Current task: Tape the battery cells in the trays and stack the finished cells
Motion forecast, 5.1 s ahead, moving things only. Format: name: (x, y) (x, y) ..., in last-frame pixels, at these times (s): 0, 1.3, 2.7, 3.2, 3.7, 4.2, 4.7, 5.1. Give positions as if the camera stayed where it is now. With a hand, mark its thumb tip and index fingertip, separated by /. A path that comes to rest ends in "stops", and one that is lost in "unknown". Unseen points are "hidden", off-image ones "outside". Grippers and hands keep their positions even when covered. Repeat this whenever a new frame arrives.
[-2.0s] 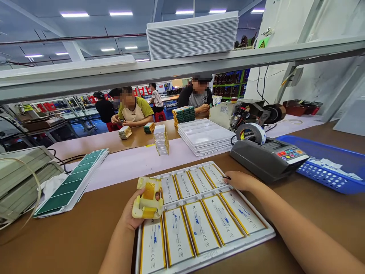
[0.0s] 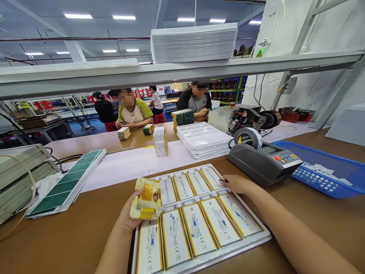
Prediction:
black tweezers: (224, 180) (229, 188) (240, 196) (228, 201) (219, 195) (222, 202) (200, 207) (200, 208)
white and blue tape backing papers: (240, 213) (240, 213) (241, 209) (227, 217) (223, 213) (227, 224) (201, 228) (198, 229)
right hand: (220, 181)/(224, 185) (223, 192)/(231, 191) (233, 203)/(240, 199) (224, 209)/(230, 208) (219, 207)/(222, 203) (222, 221)/(225, 213) (199, 222)/(202, 216) (198, 224)/(201, 218)

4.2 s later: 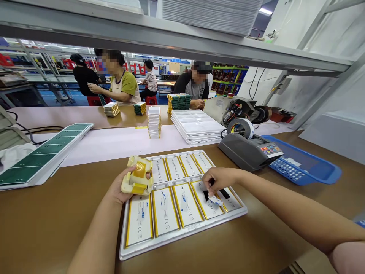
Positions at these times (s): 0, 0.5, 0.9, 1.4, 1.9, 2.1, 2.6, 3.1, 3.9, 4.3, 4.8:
cream plastic jig with yellow tape: (137, 176) (138, 178) (138, 178) (137, 180) (137, 180) (138, 180) (131, 178) (130, 178) (129, 174) (134, 173) (135, 173)
black tweezers: (210, 183) (190, 187) (189, 187) (170, 184) (170, 187) (169, 191) (151, 193) (148, 200) (209, 191) (237, 186) hidden
yellow-edged battery cell with adhesive strip: (228, 198) (228, 198) (228, 198) (228, 198) (228, 198) (228, 198) (228, 198) (228, 198) (228, 198) (228, 198) (223, 190)
white and blue tape backing papers: (216, 200) (192, 203) (190, 203) (170, 200) (172, 204) (168, 209) (149, 211) (144, 220) hidden hidden hidden
left hand: (138, 168)/(146, 165) (138, 169)/(147, 167) (137, 169)/(147, 168) (135, 170)/(145, 169) (135, 170)/(145, 171) (135, 171)/(146, 171) (126, 171)/(138, 166) (127, 170)/(137, 166) (129, 166)/(135, 159) (132, 166)/(137, 156) (131, 168)/(138, 159)
right hand: (209, 198)/(212, 192) (188, 199)/(191, 194) (186, 201)/(189, 196) (167, 195)/(172, 190) (167, 202)/(171, 196) (165, 205)/(170, 198) (147, 208)/(151, 203) (142, 215)/(147, 210) (312, 136)/(320, 145) (240, 184)/(241, 185) (226, 185)/(231, 193)

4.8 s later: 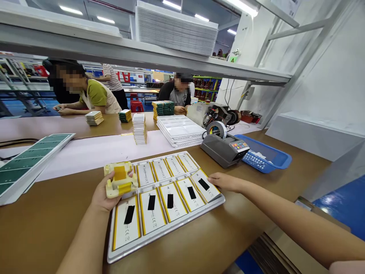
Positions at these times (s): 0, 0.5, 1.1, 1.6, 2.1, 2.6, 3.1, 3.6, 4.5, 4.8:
cream plastic jig with yellow tape: (121, 180) (118, 184) (120, 187) (119, 189) (119, 193) (107, 194) (99, 190) (83, 185) (103, 175) (120, 181)
black tweezers: hidden hidden (191, 160) (177, 163) (159, 166) (135, 170) (201, 184) hidden hidden hidden
yellow-edged battery cell with adhesive strip: (205, 186) (134, 171) (119, 179) (118, 180) (114, 185) hidden hidden hidden hidden (77, 205)
yellow-edged battery cell with adhesive strip: (190, 194) (190, 194) (190, 194) (190, 194) (190, 194) (190, 194) (190, 194) (193, 196) (168, 178) (139, 167)
plain yellow-edged battery cell: (188, 162) (188, 162) (188, 162) (188, 162) (167, 156) (109, 186) (102, 180) hidden hidden hidden
left hand: (117, 174)/(123, 166) (111, 174)/(126, 167) (103, 174)/(121, 165) (103, 173)/(123, 166) (93, 179)/(122, 171) (76, 186)/(113, 172) (97, 174)/(103, 169) (91, 178)/(83, 172) (101, 171)/(93, 163) (109, 168)/(128, 164)
right hand: (206, 180)/(210, 187) (139, 169)/(145, 173) (191, 158)/(192, 159) (189, 160)/(192, 162) (167, 158)/(168, 160) (134, 173)/(138, 176) (201, 181)/(204, 183) (191, 191)/(198, 193) (165, 172)/(171, 177) (137, 165)/(142, 168)

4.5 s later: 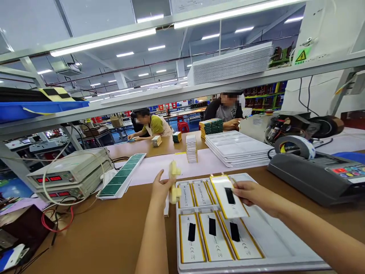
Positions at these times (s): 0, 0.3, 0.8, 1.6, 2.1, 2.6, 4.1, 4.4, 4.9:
cream plastic jig with yellow tape: (174, 183) (186, 190) (183, 195) (184, 197) (183, 196) (174, 190) (168, 187) (193, 207) (189, 211)
black tweezers: hidden hidden (232, 185) (208, 183) (192, 182) (252, 219) hidden hidden (222, 184)
yellow-edged battery cell with adhesive strip: (229, 196) (197, 180) (184, 187) (184, 189) hidden hidden hidden (160, 201) (160, 201)
yellow-edged battery cell with adhesive strip: (240, 235) (240, 235) (240, 235) (240, 235) (240, 235) (240, 235) (247, 216) (216, 199) (188, 203)
plain yellow-edged battery cell: (234, 189) (234, 189) (234, 189) (232, 186) (182, 188) (177, 184) hidden hidden hidden
left hand: (173, 179)/(167, 172) (178, 177)/(191, 176) (170, 179)/(184, 177) (170, 182)/(184, 178) (168, 182)/(182, 176) (173, 181)/(175, 175) (168, 186)/(163, 181) (180, 192)/(197, 191) (173, 195)/(190, 191)
right hand: (229, 189)/(236, 196) (199, 178)/(203, 181) (233, 182)/(234, 183) (231, 178)/(238, 183) (189, 183)/(194, 186) (252, 213)/(256, 216) (245, 210)/(254, 214) (218, 192)/(222, 197) (223, 182)/(227, 184)

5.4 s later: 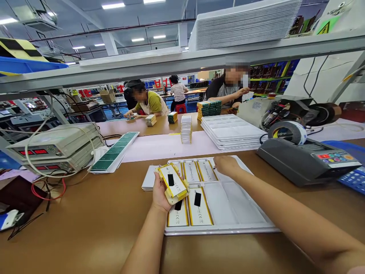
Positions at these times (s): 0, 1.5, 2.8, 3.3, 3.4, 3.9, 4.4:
cream plastic jig with yellow tape: (173, 187) (168, 191) (148, 170) (155, 172) (153, 173) (176, 183) (174, 189)
black tweezers: hidden (187, 175) (220, 186) (220, 184) (221, 185) hidden hidden
yellow-edged battery cell with adhesive strip: (172, 180) hidden hidden hidden hidden (148, 180) (148, 180)
yellow-edged battery cell with adhesive strip: (199, 206) (199, 206) (208, 186) (208, 185) (209, 186) (207, 183) (179, 179)
plain yellow-edged battery cell: (207, 170) (170, 181) hidden hidden hidden hidden hidden
left hand: (159, 172)/(173, 168) (148, 175)/(172, 171) (153, 171)/(143, 159) (162, 175)/(155, 165) (161, 175)/(155, 167) (171, 170)/(179, 173) (163, 173)/(177, 168)
right hand: (218, 166)/(218, 166) (182, 175)/(188, 178) (210, 181)/(216, 184) (213, 179)/(216, 180) (213, 181)/(216, 182) (211, 177)/(214, 182) (185, 171)/(190, 175)

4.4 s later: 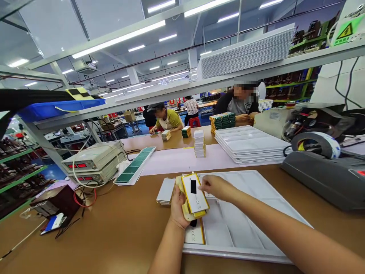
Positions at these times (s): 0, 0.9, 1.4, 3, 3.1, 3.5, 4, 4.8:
cream plastic jig with yellow tape: (190, 202) (179, 199) (185, 201) (161, 184) (168, 180) (170, 184) (171, 181) (197, 197)
yellow-edged battery cell with adhesive strip: (194, 193) (176, 192) hidden hidden hidden hidden hidden hidden
yellow-edged battery cell with adhesive strip: (194, 231) (194, 231) (194, 231) (210, 194) (211, 191) (216, 182) (219, 178) (210, 186)
plain yellow-edged battery cell: (205, 186) (205, 186) (189, 187) hidden hidden hidden hidden hidden
left hand: (179, 185)/(193, 181) (163, 187)/(180, 181) (169, 187)/(186, 181) (166, 178)/(159, 172) (173, 182)/(164, 172) (177, 188)/(164, 173) (177, 186)/(161, 168) (187, 184)/(201, 181)
right hand: (201, 185)/(205, 189) (207, 182)/(212, 187) (189, 184)/(188, 185) (212, 192)/(216, 194) (214, 189)/(216, 191) (220, 177)/(217, 180) (222, 174)/(220, 176) (213, 183)/(210, 184)

